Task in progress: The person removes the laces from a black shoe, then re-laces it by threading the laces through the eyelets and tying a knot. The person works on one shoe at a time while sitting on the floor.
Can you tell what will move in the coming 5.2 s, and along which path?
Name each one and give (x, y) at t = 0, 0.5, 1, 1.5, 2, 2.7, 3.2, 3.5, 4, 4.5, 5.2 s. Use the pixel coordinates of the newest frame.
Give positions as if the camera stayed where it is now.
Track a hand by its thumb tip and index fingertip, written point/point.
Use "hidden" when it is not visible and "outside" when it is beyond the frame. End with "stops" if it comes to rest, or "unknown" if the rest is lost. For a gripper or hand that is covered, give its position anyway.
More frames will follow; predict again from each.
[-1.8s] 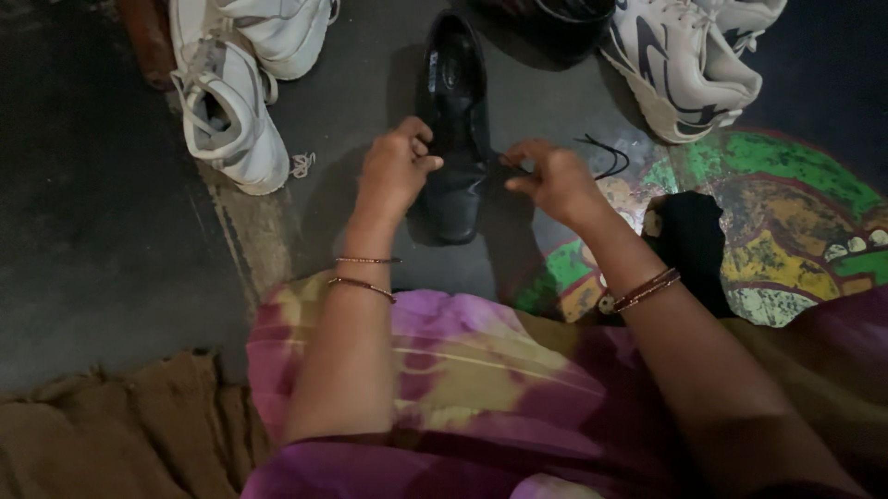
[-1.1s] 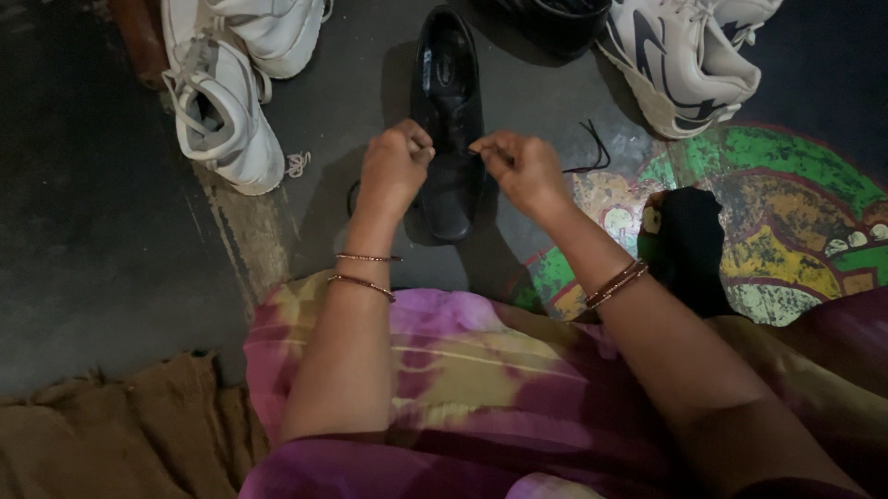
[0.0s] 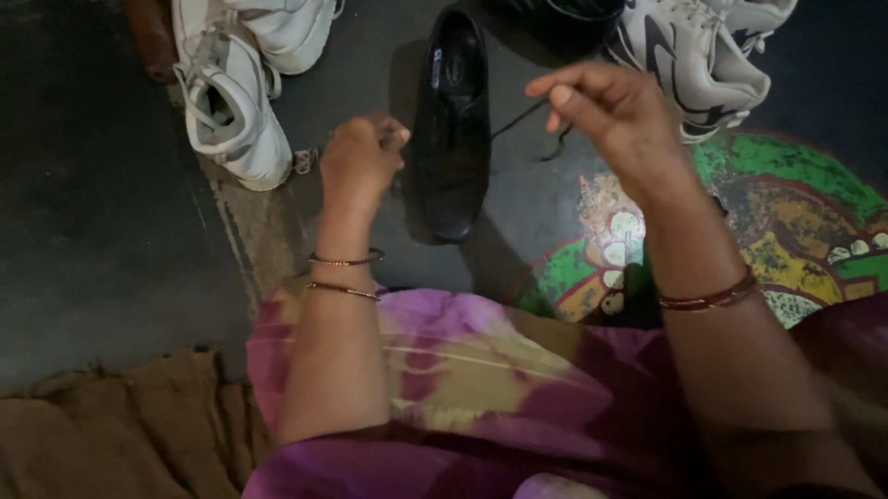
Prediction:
black shoelace: (497, 133) (520, 122) (500, 165) (459, 153) (456, 146) (452, 151) stops
left hand: (403, 134)/(401, 137) (443, 127)/(448, 96) (444, 138)/(432, 134) (432, 143)/(437, 151) (440, 145)/(442, 156) stops
right hand: (552, 99)/(538, 91) (644, 44)/(635, 48) (497, 112)/(485, 112) (470, 156)/(469, 149) (468, 146)/(462, 132) (462, 147)/(461, 136) (461, 147)/(458, 135) (464, 151)/(463, 141) stops

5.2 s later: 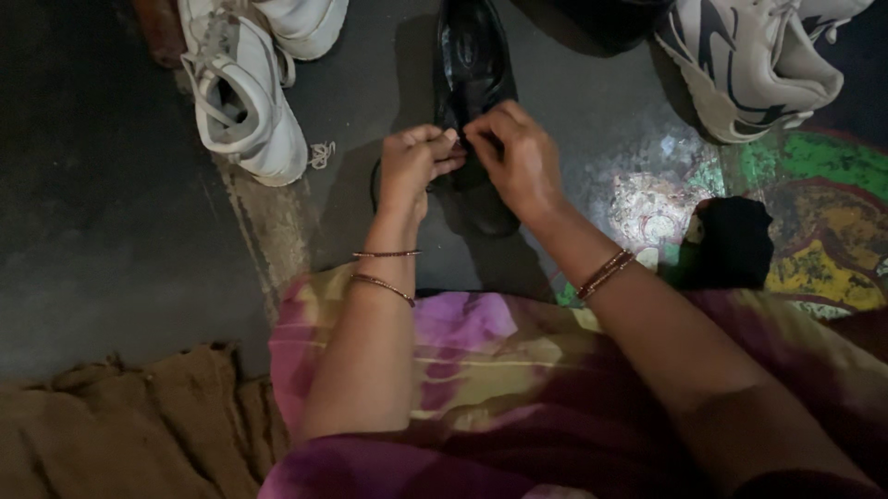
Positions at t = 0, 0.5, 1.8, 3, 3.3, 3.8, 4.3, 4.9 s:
black leather shoe: (475, 107) (476, 107) (472, 103) (467, 97) (467, 94) (465, 99) (465, 86) (475, 97)
black shoelace: (462, 139) (465, 137) (460, 135) (455, 137) (456, 137) (453, 138) (456, 128) (445, 159)
left hand: (454, 132)/(458, 139) (453, 131)/(456, 139) (452, 136)/(458, 142) (449, 132)/(450, 135) (445, 136)/(450, 136) (446, 136)/(449, 142) (452, 132)/(451, 136) (438, 133)/(431, 131)
right hand: (476, 136)/(475, 128) (477, 137)/(477, 128) (473, 132)/(472, 126) (467, 125)/(467, 124) (466, 121)/(467, 123) (464, 120)/(463, 121) (467, 116)/(465, 109) (480, 165)/(521, 87)

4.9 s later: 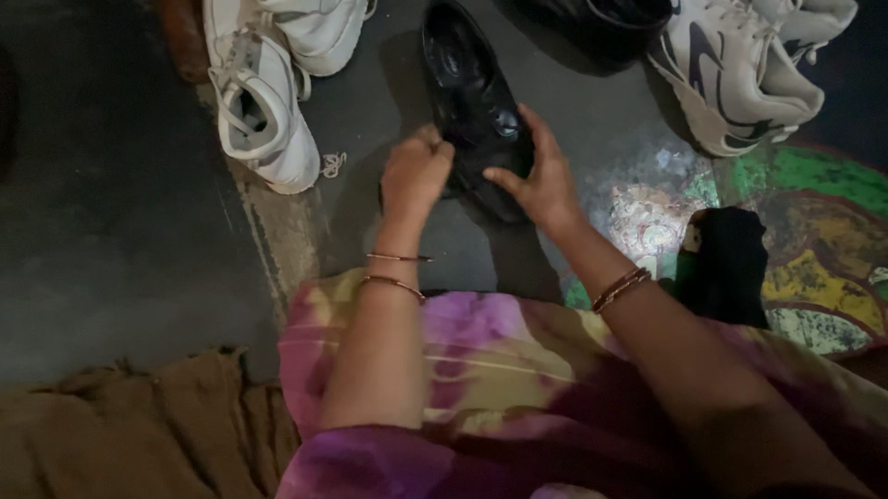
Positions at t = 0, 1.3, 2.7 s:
black shoelace: (450, 169) (427, 174) (391, 173)
left hand: (444, 144)/(437, 142) (408, 151)/(394, 120) (442, 133)/(442, 129)

